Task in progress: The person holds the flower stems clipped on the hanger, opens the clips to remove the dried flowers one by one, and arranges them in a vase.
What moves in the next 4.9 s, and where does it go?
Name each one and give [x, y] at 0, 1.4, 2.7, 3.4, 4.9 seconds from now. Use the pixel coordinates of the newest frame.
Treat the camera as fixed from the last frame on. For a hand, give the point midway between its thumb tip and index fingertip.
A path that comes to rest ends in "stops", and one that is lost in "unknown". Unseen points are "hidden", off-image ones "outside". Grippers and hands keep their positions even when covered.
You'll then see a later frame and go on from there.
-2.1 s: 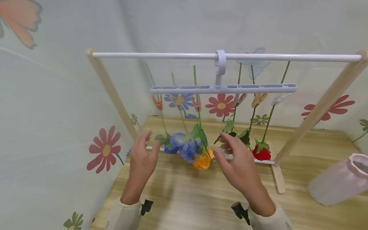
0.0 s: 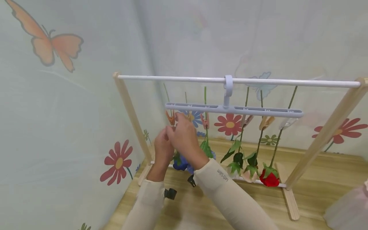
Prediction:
dark blue rose: [179, 163] [180, 167] [179, 166] [175, 162] [143, 162]
left hand: [173, 131] [171, 135] [169, 134] [163, 132] [181, 145]
right hand: [169, 119] [166, 121] [165, 120] [165, 118] [187, 144]

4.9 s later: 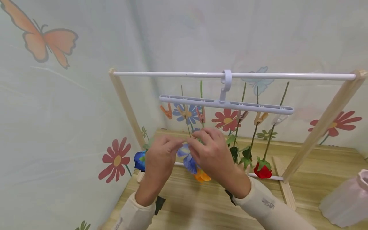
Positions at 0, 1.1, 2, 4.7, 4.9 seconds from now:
dark blue rose: [141, 160] [156, 158] [195, 121] hidden [347, 146]
left hand: [179, 142] [198, 153] [187, 144] [187, 132] [187, 132]
right hand: [185, 141] [202, 153] [240, 144] unknown

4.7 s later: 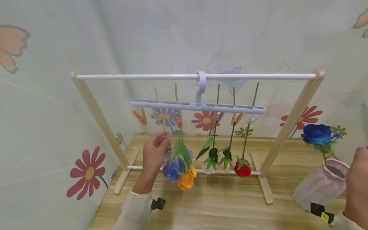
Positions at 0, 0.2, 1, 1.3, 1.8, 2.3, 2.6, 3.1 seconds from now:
light blue iris: [174, 167] [174, 167] [174, 167] [174, 167] [174, 167] [174, 167] [157, 170] hidden

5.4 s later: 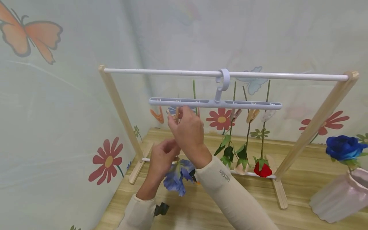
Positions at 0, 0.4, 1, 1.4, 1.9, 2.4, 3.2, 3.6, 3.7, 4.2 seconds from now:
light blue iris: [178, 177] [175, 180] [177, 184] [178, 185] [177, 183] [152, 160] [157, 159] [168, 150] [172, 145] [197, 133]
left hand: [177, 143] [177, 149] [179, 155] [179, 158] [180, 158] [184, 154] [191, 156] [199, 157] [201, 159] [194, 152]
right hand: [170, 114] [171, 115] [172, 120] [177, 126] [186, 135] [195, 147] [197, 156] [206, 154] [210, 152] [230, 147]

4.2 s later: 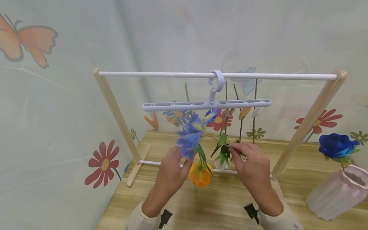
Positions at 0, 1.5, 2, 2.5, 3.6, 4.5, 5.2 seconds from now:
light blue iris: [192, 134] hidden hidden hidden [356, 154] stops
orange rose: [201, 175] [198, 174] [196, 175] [196, 177] [192, 183] [190, 185] [188, 187]
left hand: [189, 153] [195, 137] [194, 138] [194, 138] [194, 140] stops

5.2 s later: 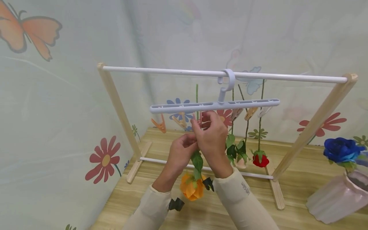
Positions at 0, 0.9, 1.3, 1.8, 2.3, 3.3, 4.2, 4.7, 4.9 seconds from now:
orange rose: [192, 187] [191, 188] [190, 190] [187, 194] [181, 197] [159, 188] [147, 160] [152, 148] [159, 142]
left hand: [197, 140] [197, 141] [197, 143] [199, 147] [198, 154] [197, 160] [199, 154] [204, 152] [208, 155]
right hand: [193, 116] [195, 117] [194, 118] [192, 116] [195, 117] [206, 140] [203, 154] [210, 151] [217, 150]

